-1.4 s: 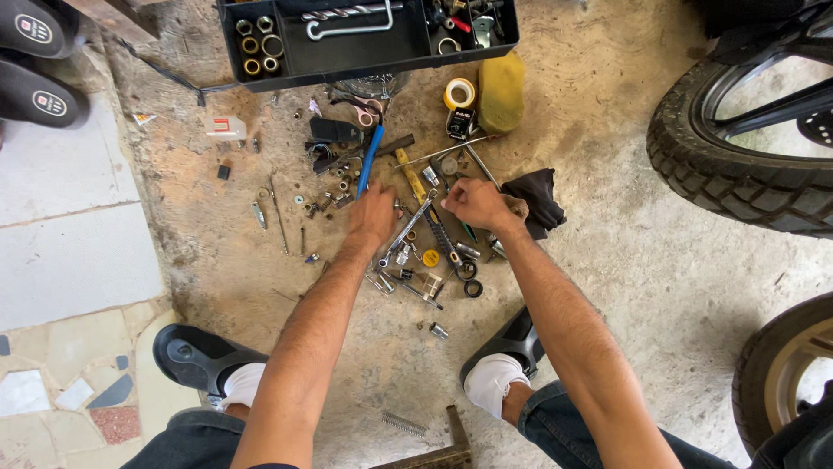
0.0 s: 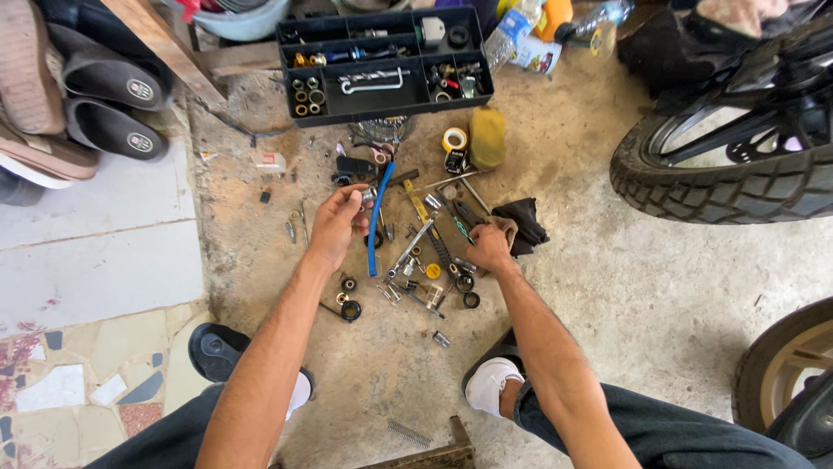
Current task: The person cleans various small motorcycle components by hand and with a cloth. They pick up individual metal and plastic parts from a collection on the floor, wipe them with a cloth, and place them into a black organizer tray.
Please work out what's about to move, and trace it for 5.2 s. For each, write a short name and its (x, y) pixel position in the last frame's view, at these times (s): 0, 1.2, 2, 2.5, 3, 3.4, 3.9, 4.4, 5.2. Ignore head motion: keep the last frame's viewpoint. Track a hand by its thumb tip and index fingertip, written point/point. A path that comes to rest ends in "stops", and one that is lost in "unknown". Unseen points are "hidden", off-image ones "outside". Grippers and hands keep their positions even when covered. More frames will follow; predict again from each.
chrome metal socket: (368, 195) (485, 230) (463, 256) (370, 153) (373, 176) (386, 194) (370, 193) (387, 223) (393, 222)
teal-handled toothbrush: (461, 225) (596, 197) (529, 211) (488, 216) (482, 228) (508, 220) (484, 238) (511, 225) (498, 194)
left hand: (357, 194)/(367, 191) (508, 245)/(506, 202) (475, 270)/(468, 240) (377, 184)/(358, 116) (336, 179)/(388, 138) (354, 189)/(401, 175) (327, 178)/(391, 169) (341, 185)/(409, 238) (408, 232)/(431, 176)
right hand: (466, 245)/(471, 234) (545, 191)/(498, 244) (500, 201)/(477, 253) (502, 241)/(455, 237) (497, 243)/(459, 239) (522, 234)/(500, 212) (498, 252)/(464, 247) (521, 238)/(492, 229) (515, 208)/(478, 217)

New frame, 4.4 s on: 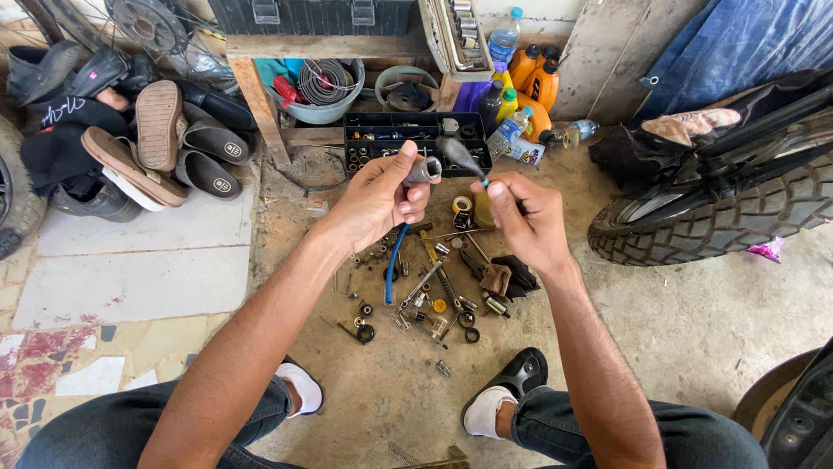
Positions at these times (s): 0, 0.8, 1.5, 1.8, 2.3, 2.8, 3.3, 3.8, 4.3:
chrome metal socket: (424, 169) (427, 172) (429, 145) (415, 136) (436, 146) (416, 138) (408, 184) (413, 229) (415, 234)
teal-handled toothbrush: (485, 182) (480, 175) (466, 171) (476, 179) (458, 187) (492, 176) (471, 228) (466, 272) (469, 283)
left hand: (408, 143)/(433, 184) (434, 173)/(447, 153) (415, 137)/(414, 159) (394, 120)/(404, 150) (409, 134)/(421, 161) (396, 122)/(414, 149) (404, 175)/(413, 186) (414, 225)/(415, 234) (415, 230)/(414, 237)
right hand: (490, 185)/(476, 188) (489, 179)/(470, 193) (474, 179)/(456, 188) (481, 184)/(469, 192) (464, 193)/(456, 195) (498, 182)/(486, 191) (474, 231)/(471, 231) (468, 277)/(473, 275) (487, 276)/(514, 276)

